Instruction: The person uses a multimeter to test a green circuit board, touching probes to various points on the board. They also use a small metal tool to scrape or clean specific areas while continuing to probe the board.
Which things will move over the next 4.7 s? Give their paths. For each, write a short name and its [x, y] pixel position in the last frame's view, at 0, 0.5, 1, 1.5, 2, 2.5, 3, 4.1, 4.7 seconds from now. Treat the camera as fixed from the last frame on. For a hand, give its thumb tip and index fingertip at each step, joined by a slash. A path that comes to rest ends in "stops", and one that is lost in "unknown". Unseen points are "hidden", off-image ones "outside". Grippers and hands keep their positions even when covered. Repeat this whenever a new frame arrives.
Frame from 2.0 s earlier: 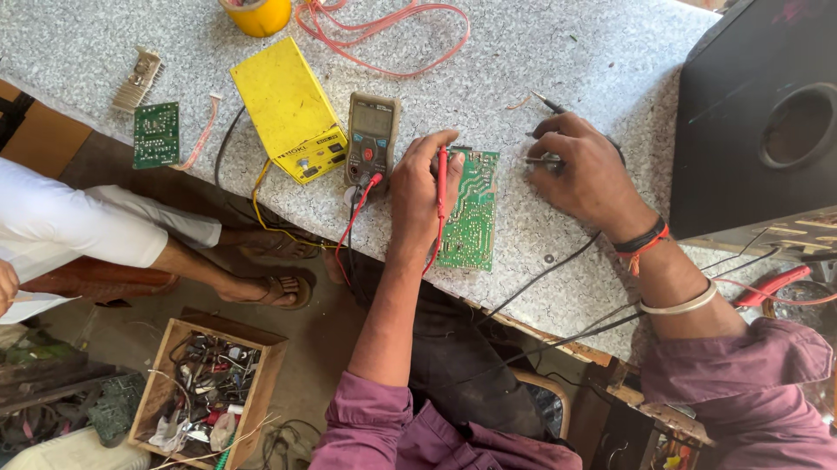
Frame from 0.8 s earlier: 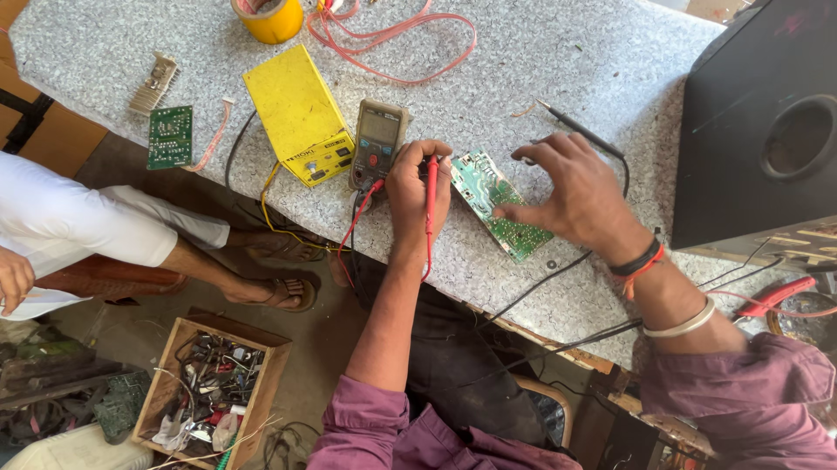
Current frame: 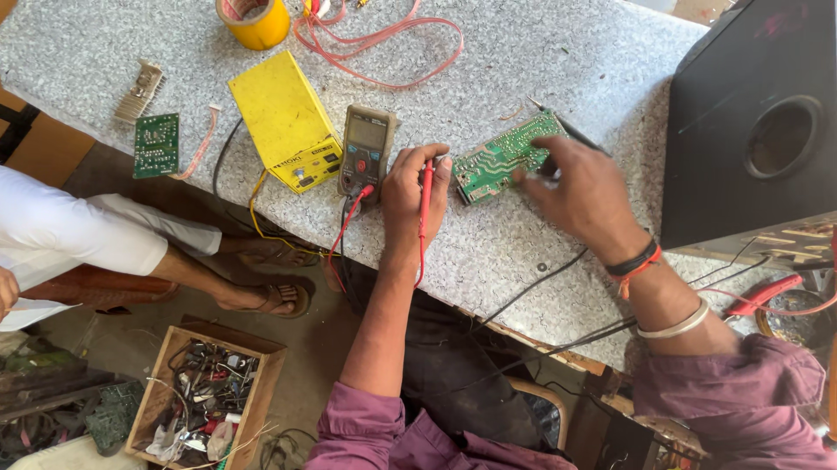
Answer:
long green circuit board: [507, 157] [504, 148] [454, 166] [452, 157] [464, 160] [470, 166] [456, 182] [468, 184] [482, 184]
red multimeter probe: [425, 197] [428, 206] [386, 222] [393, 215] [403, 217] [390, 220] [419, 200] [442, 185] [467, 177]
translucent-handled tester screwdriver: hidden [550, 162] [523, 180] [497, 197] [471, 214] [503, 191] [503, 206] [519, 198] [581, 165]
left hand: [448, 156]/[443, 145] [453, 170]/[446, 142] [421, 178]/[427, 142] [408, 207]/[425, 142] [459, 208]/[453, 187] [420, 165]/[444, 149] [450, 154]/[446, 150] [477, 167]/[441, 129] [487, 150]/[462, 121]
right hand: [519, 175]/[538, 143] [524, 164]/[542, 119] [462, 199]/[473, 140] [443, 203]/[440, 178] [464, 217]/[467, 196] [487, 191]/[498, 169] [488, 213]/[486, 175] [510, 197]/[493, 189] [586, 151]/[569, 102]

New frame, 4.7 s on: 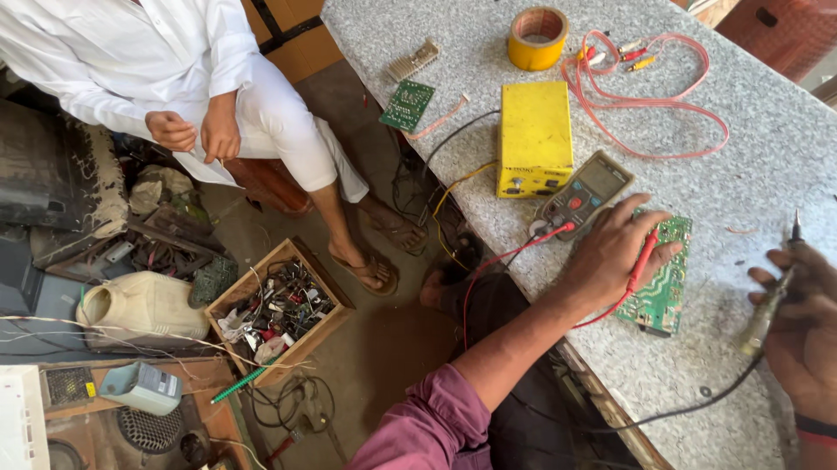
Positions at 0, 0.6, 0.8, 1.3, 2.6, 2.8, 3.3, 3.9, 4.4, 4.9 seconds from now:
long green circuit board: [657, 274] [641, 274] [641, 275] [641, 275] [637, 273] stops
red multimeter probe: [643, 260] [624, 271] [617, 270] [618, 276] [617, 270] stops
translucent-handled tester screwdriver: [768, 311] [826, 319] [780, 325] [742, 327] [721, 336] [715, 337] [718, 330] stops
left hand: [685, 247]/[668, 208] [658, 253]/[656, 220] [660, 249]/[654, 218] [665, 272]/[664, 224] [662, 272]/[655, 223] stops
right hand: [783, 301]/[791, 244] outside/[741, 281] [732, 294]/[715, 284] [691, 307]/[677, 304] [672, 320]/[669, 301] [670, 320]/[665, 303] [670, 312]/[668, 297] stops

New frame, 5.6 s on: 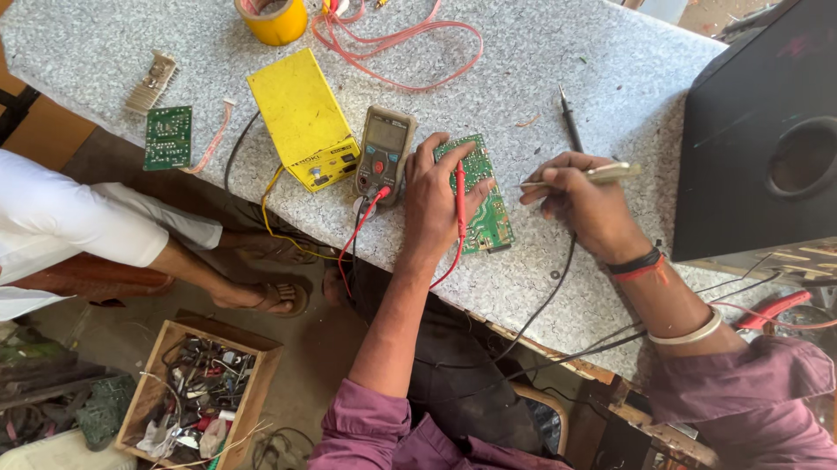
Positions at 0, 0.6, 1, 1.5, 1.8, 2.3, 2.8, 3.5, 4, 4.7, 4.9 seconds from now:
translucent-handled tester screwdriver: [588, 175] [578, 181] [588, 183] [598, 176] [592, 171] [563, 187] [549, 204] [555, 205] [558, 207] [555, 214] [554, 217]
left hand: [497, 183]/[471, 143] [489, 201]/[472, 142] [476, 179]/[464, 139] [463, 157]/[466, 150] [473, 162]/[470, 156] [476, 164]/[468, 136] [487, 171]/[477, 138] stops
right hand: [550, 172]/[539, 179] [538, 178]/[528, 180] [595, 140]/[537, 184] [561, 171]/[557, 160] [543, 177]/[542, 165] [514, 205]/[520, 189] [509, 212]/[521, 202] [511, 215]/[521, 205] [512, 208]/[525, 204] [509, 219]/[521, 211] [512, 221]/[521, 215]

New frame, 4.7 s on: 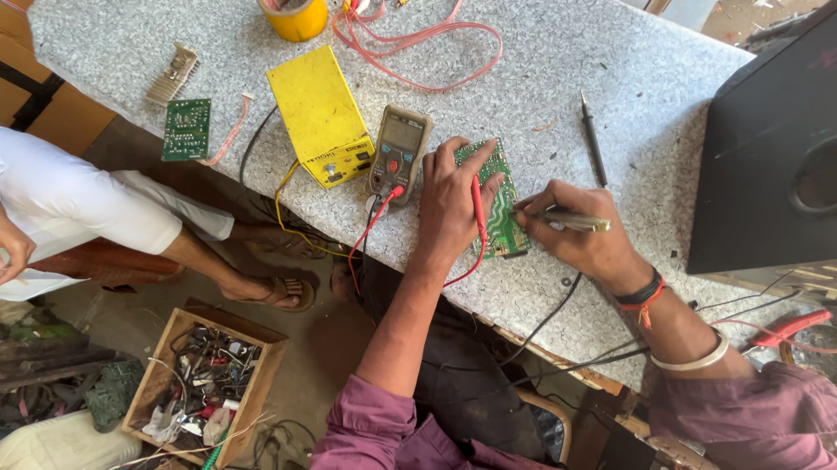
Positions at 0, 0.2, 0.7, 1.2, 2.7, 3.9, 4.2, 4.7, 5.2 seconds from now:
translucent-handled tester screwdriver: [568, 219] [566, 222] [580, 191] [576, 203] [572, 177] [571, 179] [571, 184] [568, 181] [575, 174]
right hand: [521, 223]/[533, 215] [523, 225]/[533, 219] [530, 209]/[543, 206] [529, 225]/[538, 216] [526, 201]/[537, 193] [525, 205]/[536, 194] [522, 208]/[534, 196] [523, 207]/[534, 194] [527, 201]/[538, 191]

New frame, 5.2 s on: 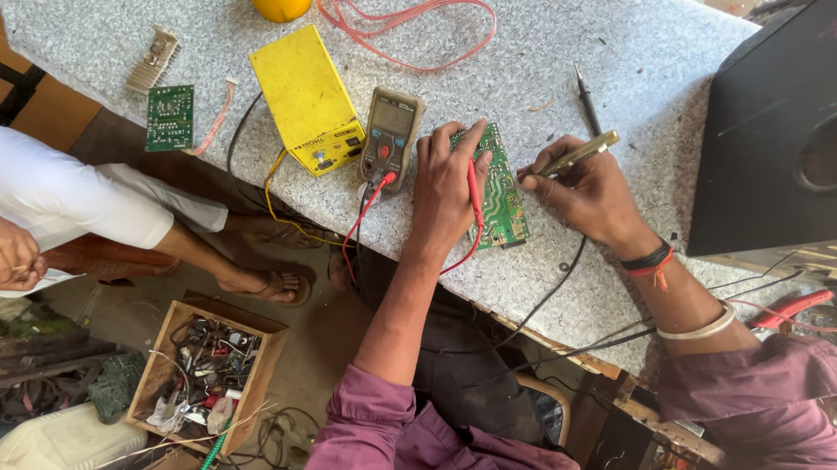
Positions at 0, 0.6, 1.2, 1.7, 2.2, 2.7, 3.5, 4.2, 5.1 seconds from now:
translucent-handled tester screwdriver: [573, 157] [571, 159] [566, 161] [564, 163] [565, 165] [569, 161] [565, 170] stops
left hand: [491, 155]/[481, 121] [493, 156]/[479, 122] [505, 161]/[477, 120] [505, 162]/[477, 120] [503, 164]/[476, 123] [509, 166]/[478, 121] stops
right hand: [525, 185]/[535, 175] [523, 185]/[533, 177] [518, 188]/[530, 180] [519, 190]/[531, 181] [517, 187]/[530, 180] [519, 184]/[532, 180] [516, 192]/[531, 183] [517, 193]/[528, 182] [517, 204]/[522, 195]

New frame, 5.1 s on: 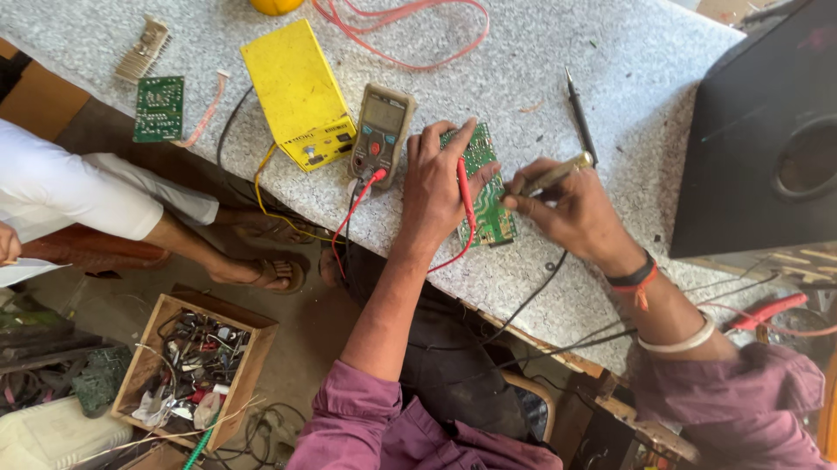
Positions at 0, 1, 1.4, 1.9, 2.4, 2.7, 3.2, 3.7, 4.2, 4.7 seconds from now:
red multimeter probe: [464, 191] [467, 191] [467, 190] [462, 191] [463, 210] [459, 210] [449, 195] [466, 196] stops
translucent-handled tester screwdriver: [552, 176] [566, 185] [565, 185] [585, 155] [575, 165] [580, 156] [567, 184] stops
left hand: [499, 169]/[470, 121] [500, 169]/[471, 121] [500, 167]/[472, 119] [502, 165]/[471, 121] [510, 189]/[499, 178] [502, 182]/[492, 175] [486, 159]/[472, 112] [491, 159]/[480, 123] stops
right hand: [507, 204]/[512, 195] [514, 207]/[514, 198] [514, 202]/[515, 192] [540, 158]/[536, 158] [528, 173]/[520, 169] [538, 161]/[531, 165] [519, 200]/[513, 190] [518, 199]/[512, 192] [526, 197]/[512, 195] [523, 199]/[512, 200]

